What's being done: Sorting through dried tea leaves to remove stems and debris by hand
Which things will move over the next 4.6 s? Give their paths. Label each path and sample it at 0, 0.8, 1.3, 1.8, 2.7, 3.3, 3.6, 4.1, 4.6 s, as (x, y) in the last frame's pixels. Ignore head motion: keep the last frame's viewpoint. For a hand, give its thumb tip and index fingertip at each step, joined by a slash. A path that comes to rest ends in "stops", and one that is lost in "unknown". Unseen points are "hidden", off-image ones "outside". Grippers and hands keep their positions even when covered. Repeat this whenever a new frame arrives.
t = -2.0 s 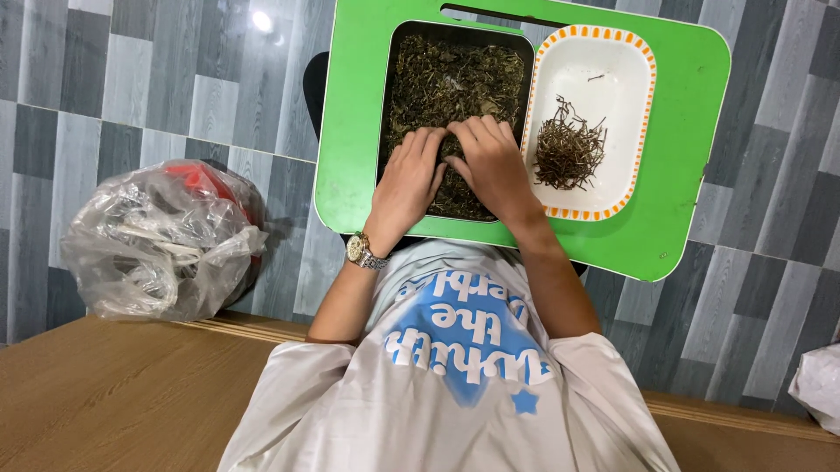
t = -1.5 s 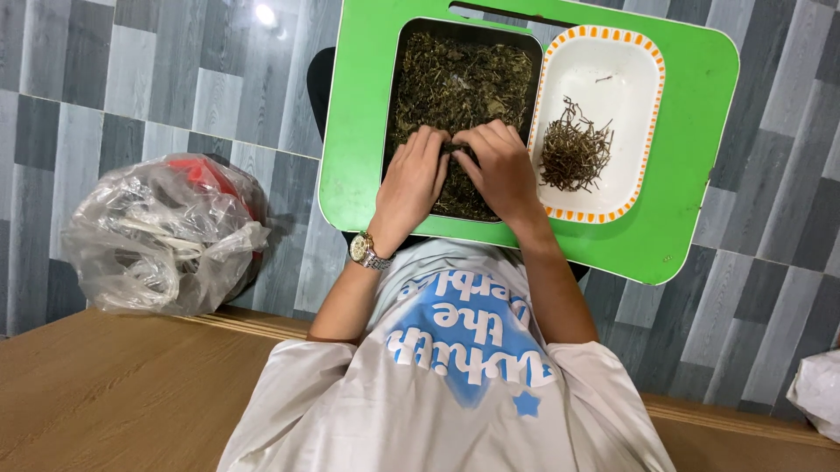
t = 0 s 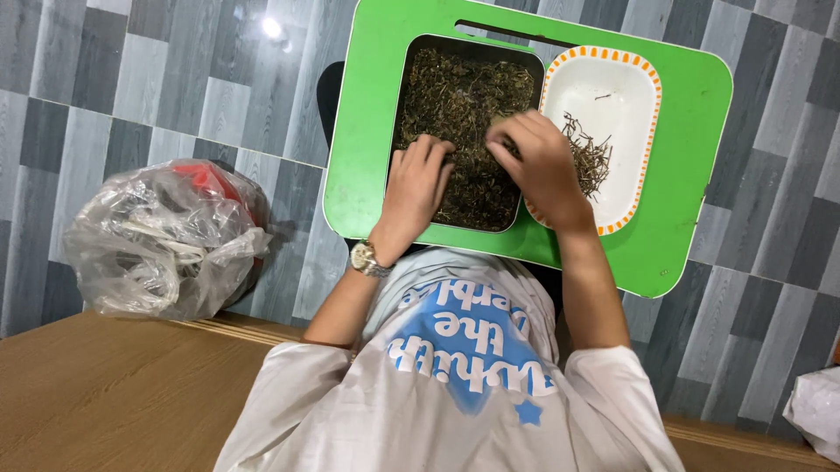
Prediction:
dried tea leaves: (466, 134) (466, 130) (466, 130) (460, 131) (454, 119) (443, 114) (445, 114) (438, 124) (448, 120)
left hand: (448, 164)/(450, 145) (420, 103)/(416, 101) (419, 99)/(414, 92) (425, 142)/(439, 117) (501, 183)/(489, 175) (428, 112)/(440, 83) (416, 111)/(432, 92) (436, 98)/(440, 89) (440, 103)/(444, 97)
right hand: (487, 144)/(492, 140) (554, 178)/(559, 175) (544, 182)/(550, 183) (518, 168)/(522, 167) (503, 171)/(509, 173) (547, 126)/(547, 117) (541, 115)/(543, 110) (543, 122)/(544, 120) (546, 121)/(547, 118)

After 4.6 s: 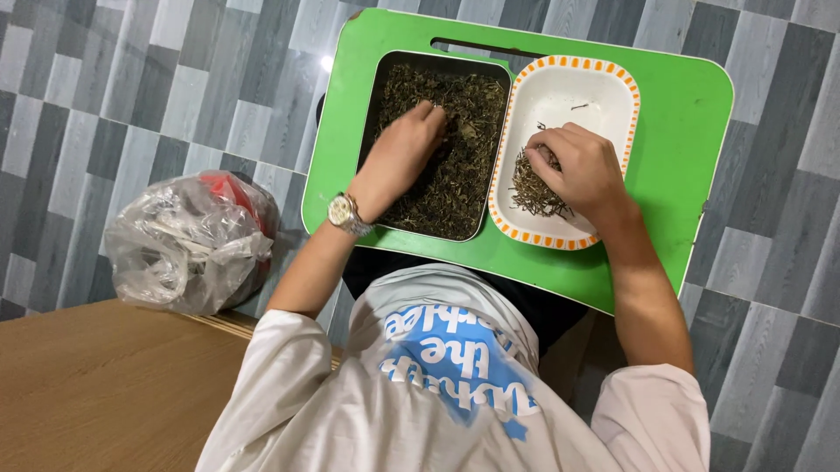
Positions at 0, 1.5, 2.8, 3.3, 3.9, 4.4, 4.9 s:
left hand: (433, 136)/(436, 131) (408, 121)/(412, 118) (416, 180)/(405, 147) (415, 173)/(422, 148) (415, 153)/(423, 138) (435, 185)/(434, 153) (426, 184)/(441, 158)

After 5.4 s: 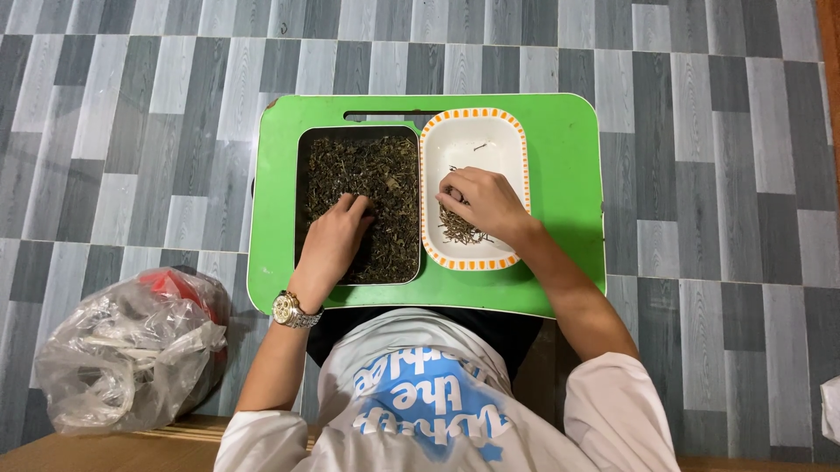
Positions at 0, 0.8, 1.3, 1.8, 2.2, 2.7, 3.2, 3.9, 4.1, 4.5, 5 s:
left hand: (368, 221)/(367, 213) (364, 217)/(367, 209) (361, 214)/(372, 205) (367, 216)/(365, 213) (401, 221)/(404, 209) (414, 219)/(410, 211) (412, 222)/(410, 212) (413, 220)/(409, 211) (417, 220)/(412, 216) (426, 222)/(423, 215) (452, 224)/(449, 210)
right hand: (443, 196)/(446, 193) (443, 196)/(447, 194) (443, 196)/(446, 193) (443, 196)/(447, 193) (440, 201)/(444, 198) (444, 197)/(445, 196) (442, 193)/(451, 200) (450, 189)/(443, 182) (452, 191)/(453, 182) (445, 195)/(443, 197) (448, 214)/(445, 219)

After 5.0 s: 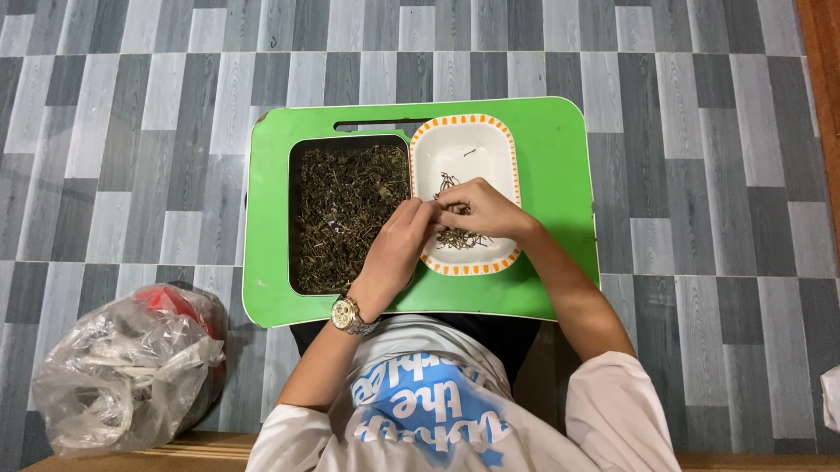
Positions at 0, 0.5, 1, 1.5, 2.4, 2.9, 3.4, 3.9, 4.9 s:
left hand: (445, 226)/(441, 213) (431, 221)/(426, 203) (362, 271)/(340, 245) (359, 252)/(352, 242) (360, 249)/(356, 239) (366, 247)/(357, 243) (352, 218)/(356, 218) (358, 194)/(359, 186) (422, 197)/(428, 194)
right hand: (441, 217)/(439, 222) (444, 207)/(444, 210) (453, 183)/(466, 195) (449, 183)/(457, 192) (449, 185)/(455, 191) (449, 185)/(455, 191) (443, 193)/(452, 197) (445, 191)/(449, 193) (444, 193)/(441, 197)

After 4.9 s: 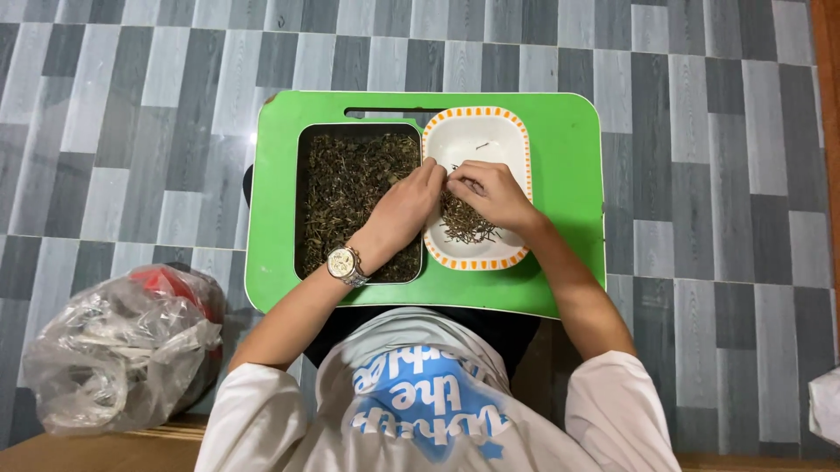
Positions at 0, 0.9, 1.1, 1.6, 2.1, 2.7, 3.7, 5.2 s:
left hand: (429, 187)/(435, 184) (429, 194)/(431, 185) (413, 178)/(417, 177) (387, 185)/(386, 169) (388, 180)/(382, 175) (394, 173)/(386, 173) (390, 188)/(386, 183) (441, 200)/(426, 194)

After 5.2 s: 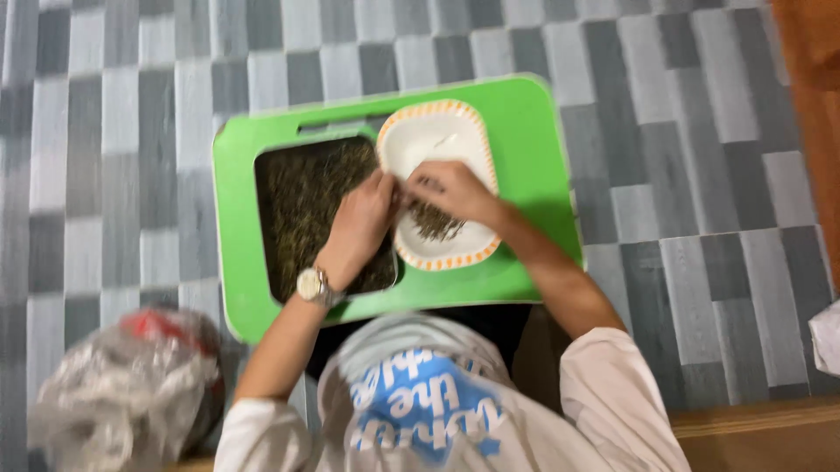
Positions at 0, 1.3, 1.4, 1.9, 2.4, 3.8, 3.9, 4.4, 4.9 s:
left hand: (407, 200)/(390, 197) (405, 203)/(396, 197) (382, 197)/(375, 195) (351, 192)/(341, 189) (370, 200)/(373, 190) (381, 200)/(385, 196) (390, 199)/(393, 193) (400, 202)/(400, 195) (347, 211)/(346, 205)

